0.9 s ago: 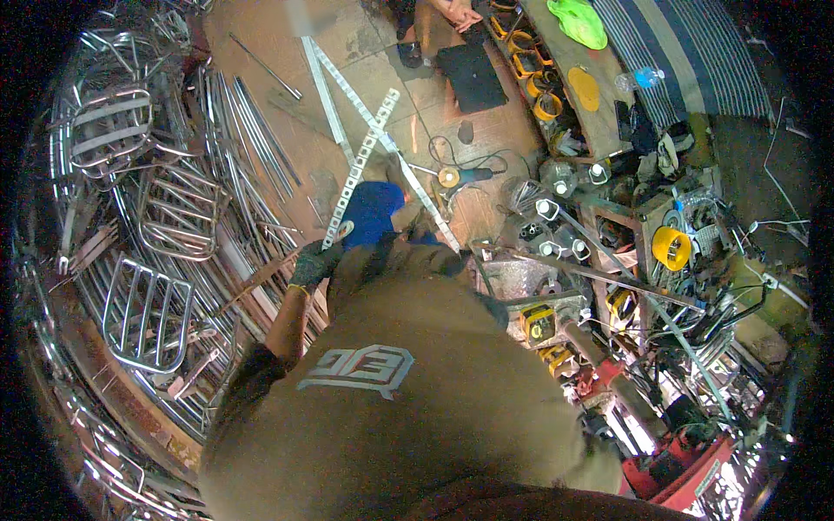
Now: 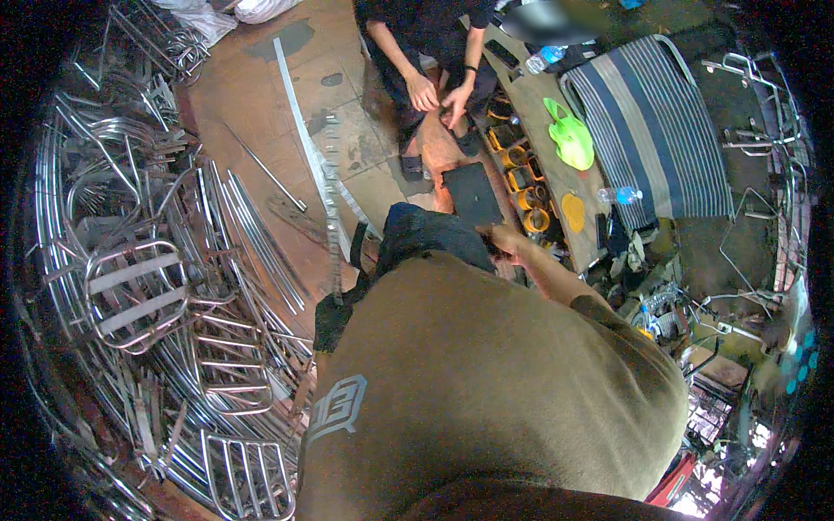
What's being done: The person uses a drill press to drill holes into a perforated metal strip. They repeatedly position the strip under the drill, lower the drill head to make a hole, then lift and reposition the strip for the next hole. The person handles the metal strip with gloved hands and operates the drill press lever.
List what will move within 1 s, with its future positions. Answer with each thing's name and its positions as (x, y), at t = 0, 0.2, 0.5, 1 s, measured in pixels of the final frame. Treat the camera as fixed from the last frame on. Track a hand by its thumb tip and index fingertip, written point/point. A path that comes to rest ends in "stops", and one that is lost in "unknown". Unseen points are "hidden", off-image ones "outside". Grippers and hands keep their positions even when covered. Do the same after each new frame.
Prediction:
perforated metal strip: (334, 208) (350, 176) (288, 95) outside
short metal rod: hidden (521, 204) (427, 64) (251, 45)
left hand: (348, 305)/(348, 310) (335, 272)/(334, 278) (291, 176)/(292, 177) (231, 4)/(233, 6)
right hand: (480, 225)/(480, 237) (492, 163)/(486, 167) (400, 63)/(396, 63) (239, 51)/(243, 48)

